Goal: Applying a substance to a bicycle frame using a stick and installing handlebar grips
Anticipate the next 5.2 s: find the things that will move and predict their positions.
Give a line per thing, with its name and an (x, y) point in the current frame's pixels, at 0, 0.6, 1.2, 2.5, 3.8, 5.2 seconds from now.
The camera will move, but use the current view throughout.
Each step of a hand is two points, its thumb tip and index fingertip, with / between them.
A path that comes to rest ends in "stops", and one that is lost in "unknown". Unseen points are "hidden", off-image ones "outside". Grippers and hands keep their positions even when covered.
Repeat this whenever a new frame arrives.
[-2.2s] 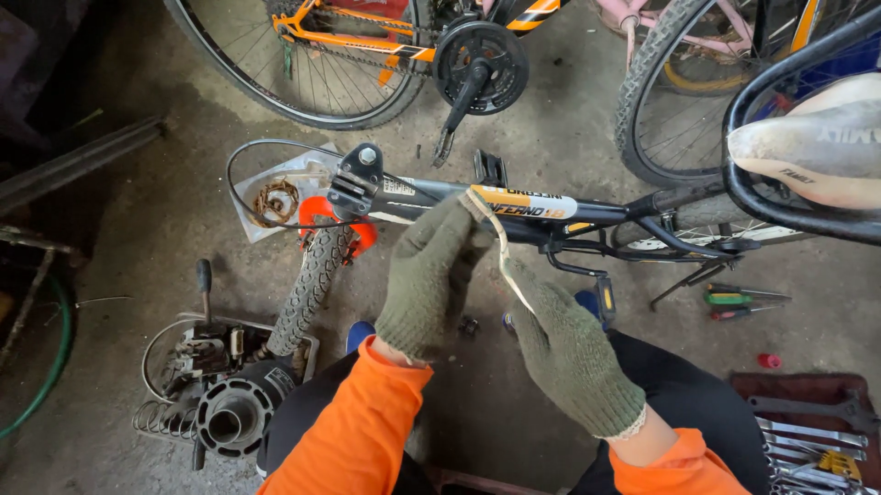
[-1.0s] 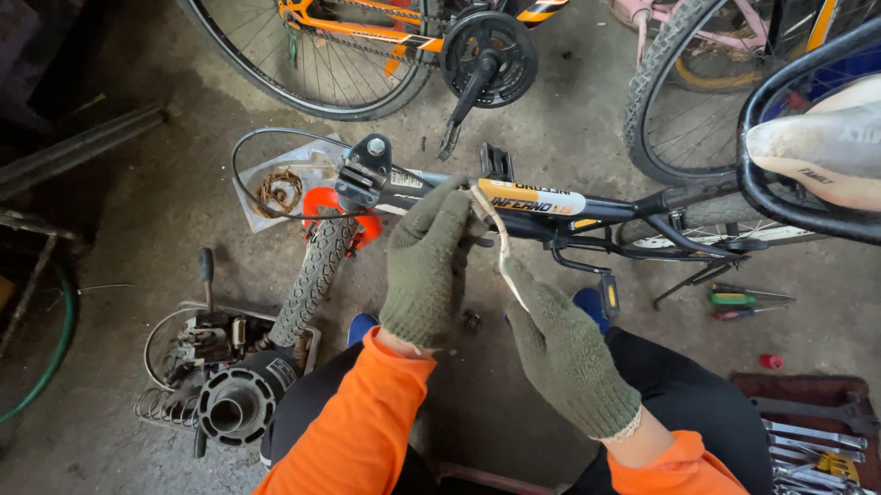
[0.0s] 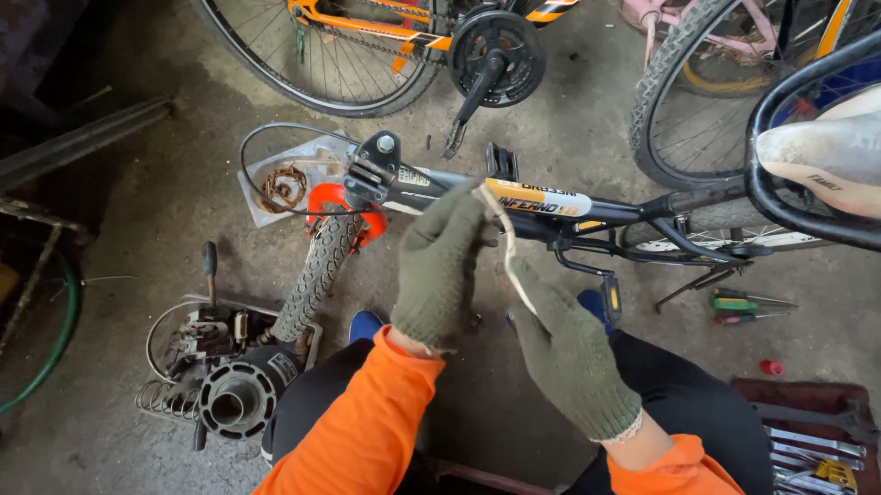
left hand: (475, 207)/(482, 181) (486, 222)/(491, 195) (476, 206)/(486, 190) (480, 209)/(492, 189) (473, 216)/(488, 198) (473, 217)/(482, 197)

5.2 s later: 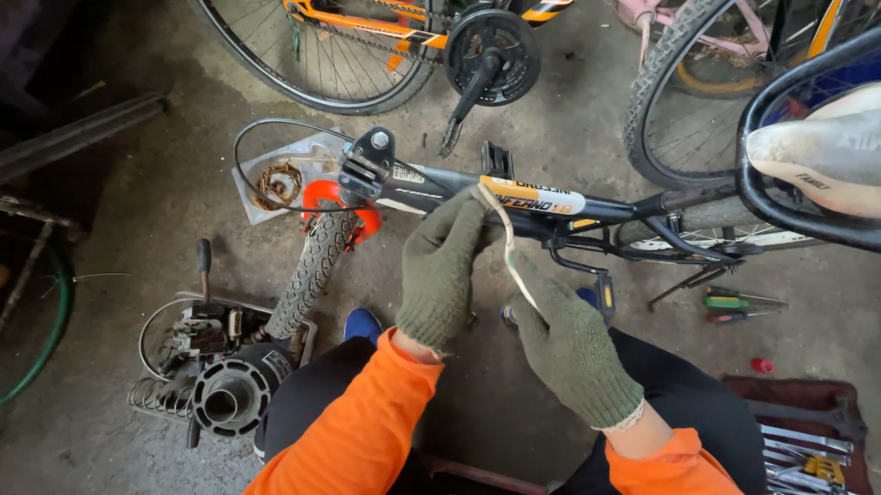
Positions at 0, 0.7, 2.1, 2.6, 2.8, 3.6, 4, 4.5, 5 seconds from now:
left hand: (474, 213)/(483, 193) (479, 208)/(488, 187) (495, 229)/(500, 208) (481, 219)/(486, 194) (459, 209)/(462, 186) (463, 205)/(471, 182) (465, 206)/(467, 182) (486, 215)/(488, 191) (460, 206)/(467, 179)

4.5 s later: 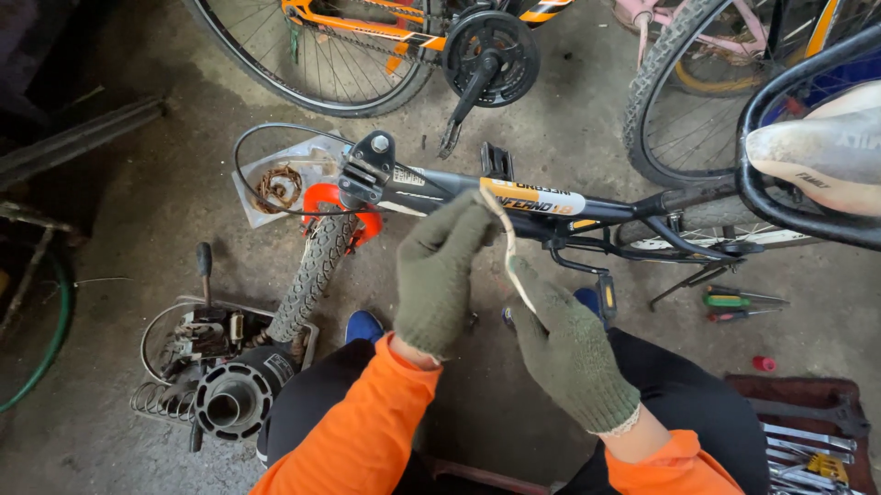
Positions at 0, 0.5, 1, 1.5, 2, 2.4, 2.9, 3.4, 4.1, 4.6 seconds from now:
white and green toothbrush: (511, 246) (510, 247) (522, 247) (518, 253) (559, 224) (525, 248) (562, 206) (510, 194) (413, 122) (342, 149)
small metal bolt: hidden (469, 200) (482, 202) (477, 201) (494, 207) (478, 200) hidden hidden hidden hidden
left hand: (482, 217)/(483, 193) (456, 209)/(462, 182) (477, 219)/(477, 184) (468, 210)/(469, 184) (483, 218)/(488, 187) (476, 207)/(471, 183) (498, 218)/(496, 191) (510, 233)/(505, 194) (518, 257)/(527, 243) (533, 259)/(528, 262)
right hand: (518, 313)/(515, 263) (528, 315)/(517, 263) (533, 312)/(528, 261) (526, 318)/(525, 271) (557, 284)/(557, 235) (540, 292)/(536, 255) (554, 272)/(560, 239) (514, 252)/(530, 211) (455, 173)/(439, 141) (400, 158)/(384, 125)

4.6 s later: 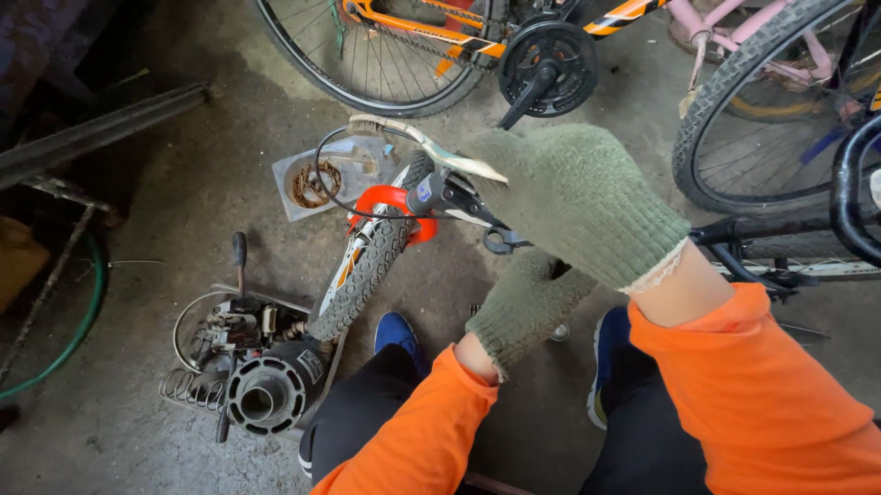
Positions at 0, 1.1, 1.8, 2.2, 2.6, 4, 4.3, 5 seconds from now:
white and green toothbrush: (429, 147) (601, 167) (552, 276) (547, 279) (531, 282) (562, 272) stops
black handlebar with orange grips: (845, 190) (845, 190) (845, 190) (845, 190) (845, 190) (845, 190) (845, 190) outside
left hand: (596, 275)/(584, 277) (602, 271)/(596, 250) (538, 266)/(539, 240) (507, 273)/(493, 265) (500, 292)/(489, 274) (510, 296)/(498, 274) (508, 302)/(497, 278) (532, 318)/(520, 294)
right hand: (488, 162)/(476, 127) (614, 227)/(611, 202) (602, 303)/(597, 281) (598, 296)/(600, 287) (586, 298)/(590, 297) (596, 293)/(603, 264) unknown

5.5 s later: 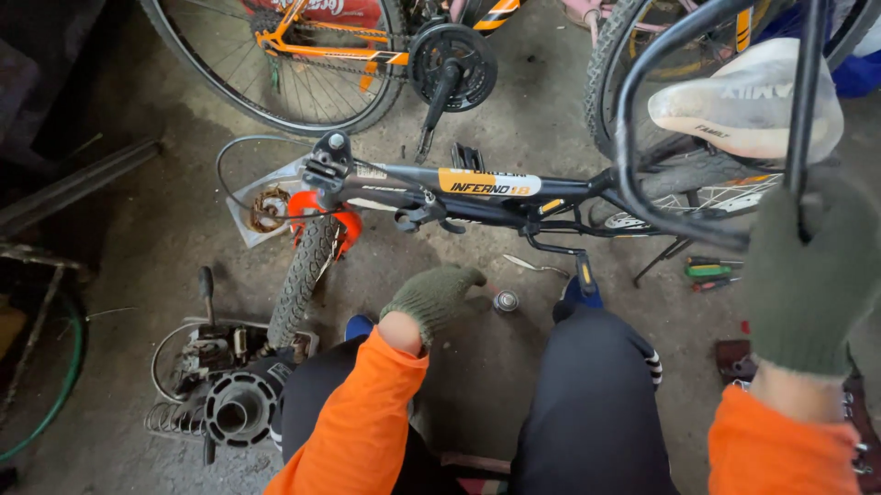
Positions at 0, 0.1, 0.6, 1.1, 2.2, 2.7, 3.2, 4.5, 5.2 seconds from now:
black handlebar with orange grips: (626, 151) (597, 199) (475, 376) (458, 408) hidden hidden (359, 484) (342, 358) (336, 351)
left hand: (478, 303)/(477, 282) (488, 303)/(491, 285) (446, 313)/(470, 279) (373, 346)/(402, 327) unknown
right hand: (784, 203)/(796, 188) (762, 233)/(747, 268) (643, 411)/(651, 389) (538, 464)/(544, 430) (379, 338)/(388, 344) (397, 342)/(398, 337) (392, 345)/(399, 342) (321, 147)/(302, 126) (329, 152)/(325, 129)

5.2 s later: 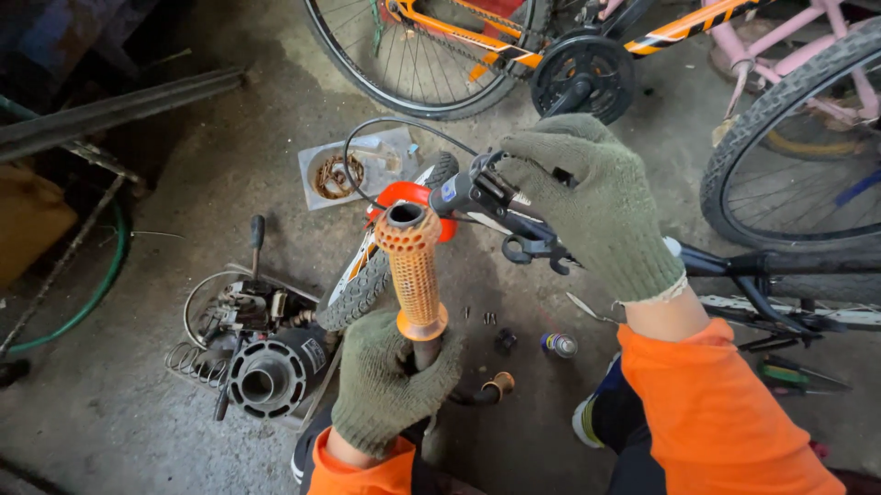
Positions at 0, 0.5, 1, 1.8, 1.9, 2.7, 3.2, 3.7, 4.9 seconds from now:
black handlebar with orange grips: (438, 378) (444, 378) (443, 379) (446, 379) (444, 380) (428, 383) (444, 417) (479, 376) (653, 357)
small metal bolt: (496, 155) (491, 158) (493, 156) (524, 170) (535, 158) hidden hidden hidden hidden
left hand: (452, 345)/(414, 377) (462, 347)/(437, 364) (462, 350)/(441, 363) (462, 352)/(427, 379) (461, 351)/(424, 382) (415, 341)/(411, 364) (451, 368)/(426, 402) (383, 332)/(426, 309) (578, 266)/(573, 264)
right hand: (507, 174)/(511, 147) (506, 177)/(507, 147) (505, 180)/(512, 153) (527, 194)/(527, 145) (542, 187)/(549, 141) (544, 288)/(568, 270) (473, 470)/(473, 403) (493, 409)/(489, 409) (700, 405)/(677, 418)

